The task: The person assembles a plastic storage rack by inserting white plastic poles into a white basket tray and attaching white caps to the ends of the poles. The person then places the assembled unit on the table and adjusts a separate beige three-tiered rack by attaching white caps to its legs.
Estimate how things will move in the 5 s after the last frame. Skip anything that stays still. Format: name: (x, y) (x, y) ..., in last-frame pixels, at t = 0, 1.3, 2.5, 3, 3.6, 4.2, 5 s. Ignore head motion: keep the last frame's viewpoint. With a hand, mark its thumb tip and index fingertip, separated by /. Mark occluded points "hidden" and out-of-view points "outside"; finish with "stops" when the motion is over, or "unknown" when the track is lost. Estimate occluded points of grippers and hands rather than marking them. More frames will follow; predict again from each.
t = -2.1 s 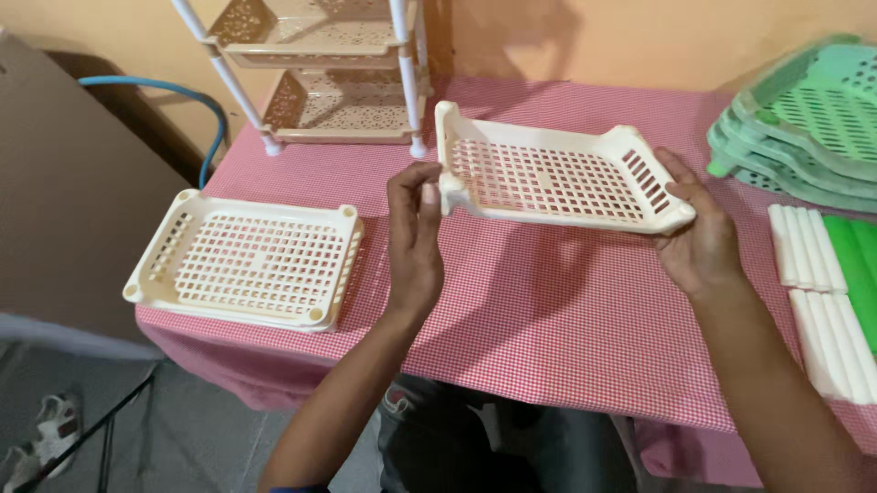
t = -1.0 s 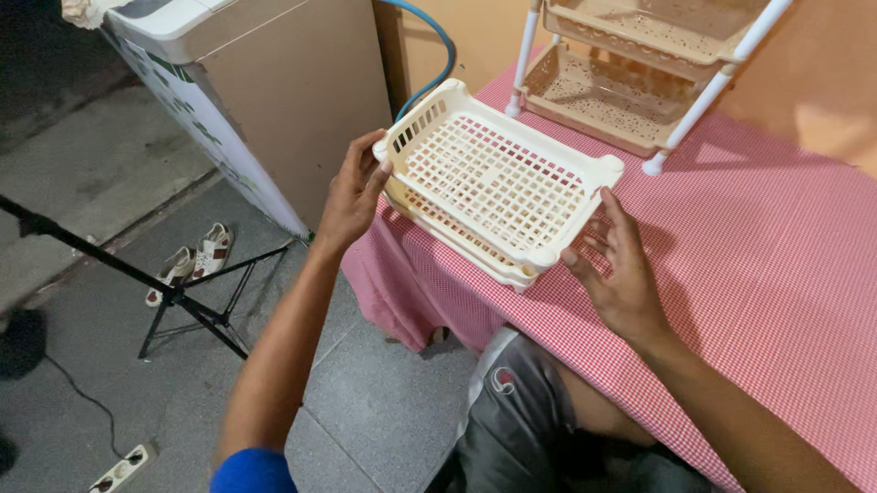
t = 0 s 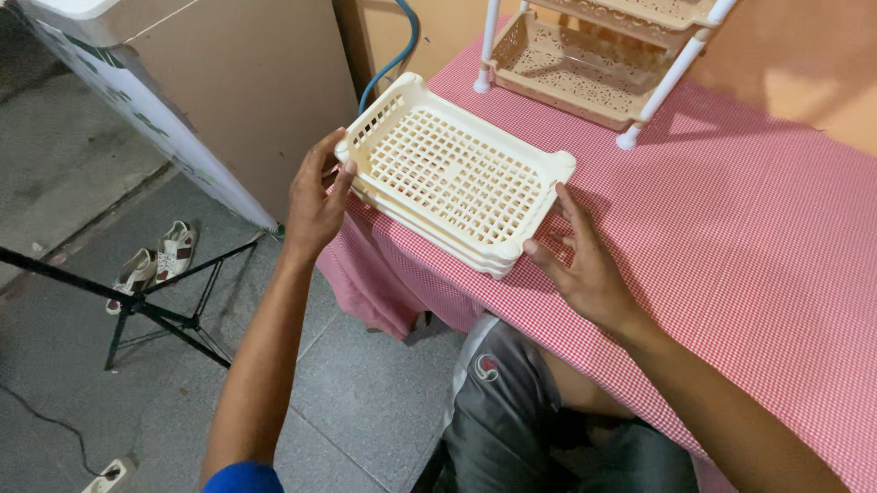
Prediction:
beige three-tier rack: (600, 41) (600, 41) (600, 41) (600, 41) (600, 41) (600, 41) outside
left hand: (352, 164)/(340, 133) (354, 160)/(343, 132) (572, 237)/(568, 176) (837, 370)/(868, 291) (813, 343)/(841, 259) (607, 206)/(624, 114) (615, 73)/outside
right hand: (526, 247)/(562, 184) (538, 242)/(567, 187) (658, 283)/(729, 217) outside (815, 364)/outside (676, 207)/(761, 124) (693, 59)/(713, 2)

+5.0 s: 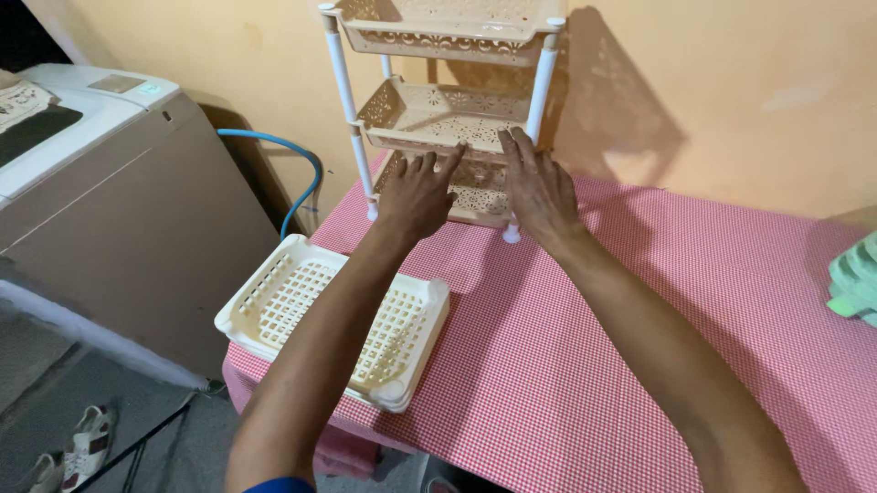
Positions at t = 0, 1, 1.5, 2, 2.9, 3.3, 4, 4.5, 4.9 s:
beige three-tier rack: (449, 116) (677, 193) (776, 277) (771, 283) (726, 251) (714, 214) (715, 245) (720, 241) (711, 235)
white flared foot cap: (511, 234) (706, 332) (793, 435) (789, 442) (785, 428) hidden hidden (874, 362) (858, 337)
white flared foot cap: (373, 212) (529, 281) hidden hidden hidden hidden hidden (572, 268) (577, 254)
left hand: (458, 198)/(461, 142) (682, 310)/(707, 236) (711, 422)/(742, 394) (634, 370)/(591, 299) (588, 305)/(573, 297) (584, 260)/(573, 261) (612, 243)/(599, 220) (634, 313)/(589, 233) (629, 313)/(590, 237)
right hand: (516, 174)/(511, 134) (781, 275)/(780, 248) outside (827, 428)/outside (779, 426)/(838, 378) (822, 379)/(833, 356) (872, 324)/(863, 303) (828, 359)/outside (803, 350)/outside

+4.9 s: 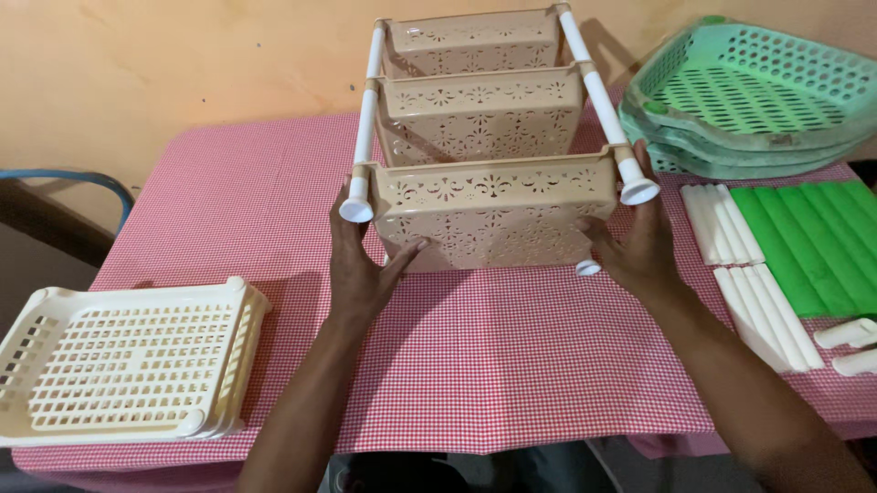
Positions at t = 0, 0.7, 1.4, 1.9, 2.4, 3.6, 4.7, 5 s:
white flared foot cap: (636, 186) (637, 189) (652, 203) (631, 233) (517, 279) (497, 293) (490, 281) (491, 293)
left hand: (427, 246)/(357, 181) (516, 279)/(507, 221) (615, 226)/(631, 148) (611, 229)/(626, 148) (508, 317)/(505, 262) (487, 312)/(495, 271) (484, 308)/(481, 263) (480, 304)/(480, 276)
right hand: (573, 225)/(643, 149) (595, 217)/(651, 173) (623, 210)/(663, 192) (605, 252)/(649, 234) (509, 308)/(530, 272) (510, 309)/(510, 270) (509, 312)/(505, 276) (504, 318)/(497, 287)

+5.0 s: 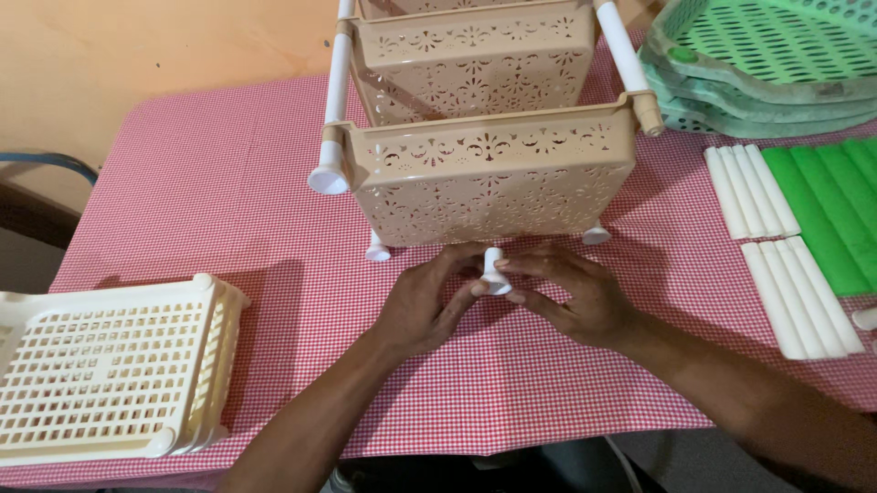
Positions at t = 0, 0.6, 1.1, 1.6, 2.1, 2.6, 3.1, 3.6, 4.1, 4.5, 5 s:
white flared foot cap: (495, 273) (496, 276) (503, 272) (493, 255) (501, 258) (490, 264) (490, 263) (487, 268) (490, 282) (353, 347) (280, 401)
left hand: (483, 286)/(482, 254) (482, 279)/(480, 256) (506, 310)/(495, 260) (496, 292)/(486, 251) (502, 299)/(484, 239) (485, 286)/(480, 242) (486, 294)/(474, 244) (479, 286)/(476, 249) (479, 299)/(490, 259) (345, 424)/(300, 383) (282, 454)/(231, 441)
right hand: (510, 300)/(501, 266) (511, 299)/(504, 270) (524, 283)/(513, 277) (513, 297)/(507, 256) (511, 286)/(506, 258) (518, 284)/(509, 264) (509, 296)/(506, 271) (508, 299)/(498, 278) (500, 301)/(499, 277) (356, 392)/(342, 348) (278, 448)/(246, 424)

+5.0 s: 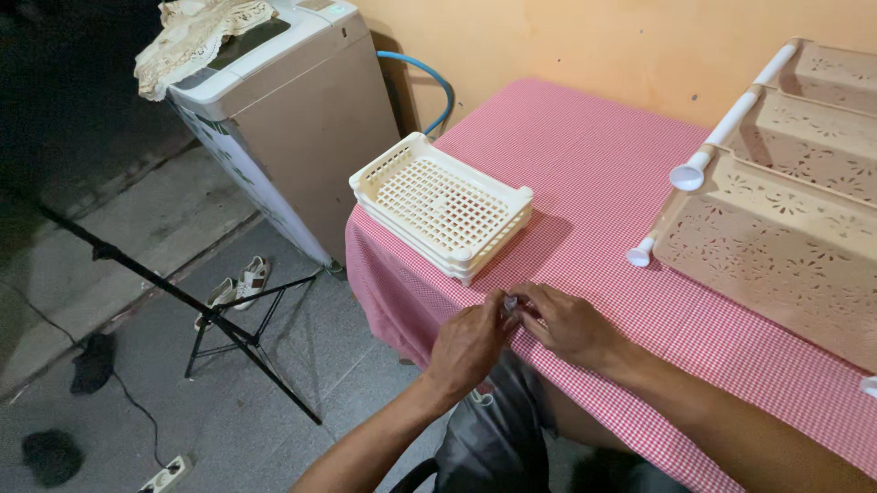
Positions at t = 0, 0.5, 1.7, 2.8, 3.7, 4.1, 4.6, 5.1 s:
white flared foot cap: (689, 173) (689, 173) (689, 173) hidden (666, 173) (843, 250) (836, 322) (830, 326)
left hand: (517, 324)/(501, 292) (517, 321)/(501, 291) (512, 321)/(490, 285) (720, 192)/(713, 153) (676, 170)/(657, 166) (844, 282)/(843, 224) (836, 357)/(850, 304) (818, 339)/(849, 298)
right hand: (520, 318)/(515, 290) (517, 314)/(515, 288) (521, 308)/(527, 273) (708, 206)/(740, 167) (703, 201)/(731, 158) (860, 266)/(868, 227) (853, 338)/outside (826, 352)/(855, 326)

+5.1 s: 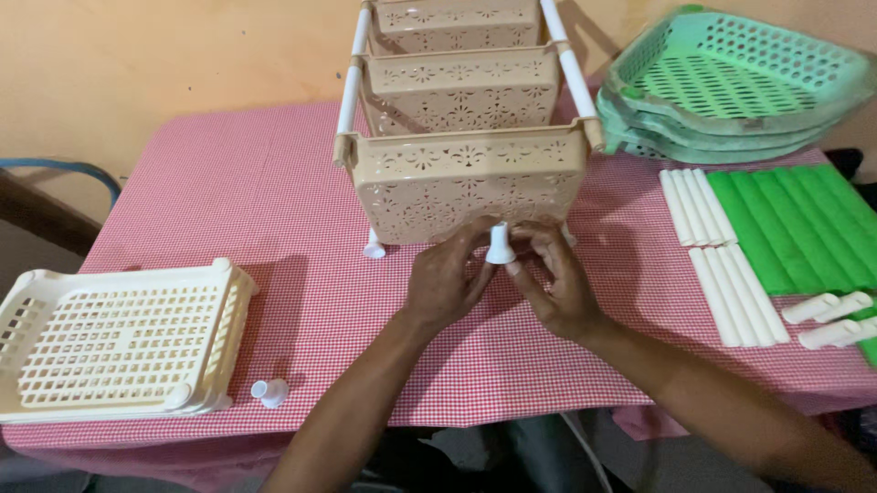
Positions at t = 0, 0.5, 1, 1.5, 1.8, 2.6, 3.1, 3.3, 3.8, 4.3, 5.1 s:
white flared foot cap: (500, 245) (518, 250) (508, 236) (511, 253) (517, 243) (508, 241) (503, 238) (492, 239) (459, 239) (478, 251) (497, 240)
left hand: (501, 258)/(493, 220) (510, 275)/(504, 226) (507, 264)/(491, 215) (502, 263)/(495, 240) (502, 262)/(495, 237) (510, 272)/(498, 217) (498, 257)/(498, 226) (489, 245)/(493, 230) (452, 227)/(477, 240) (485, 248)/(487, 259) (504, 261)/(497, 231)
right hand: (508, 268)/(512, 236) (518, 259)/(517, 238) (526, 258)/(528, 233) (512, 271)/(513, 236) (515, 262)/(515, 236) (520, 258)/(517, 221) (517, 258)/(509, 250) (509, 266)/(503, 254) (481, 304)/(485, 243) (486, 300)/(489, 238) (515, 264)/(518, 222)

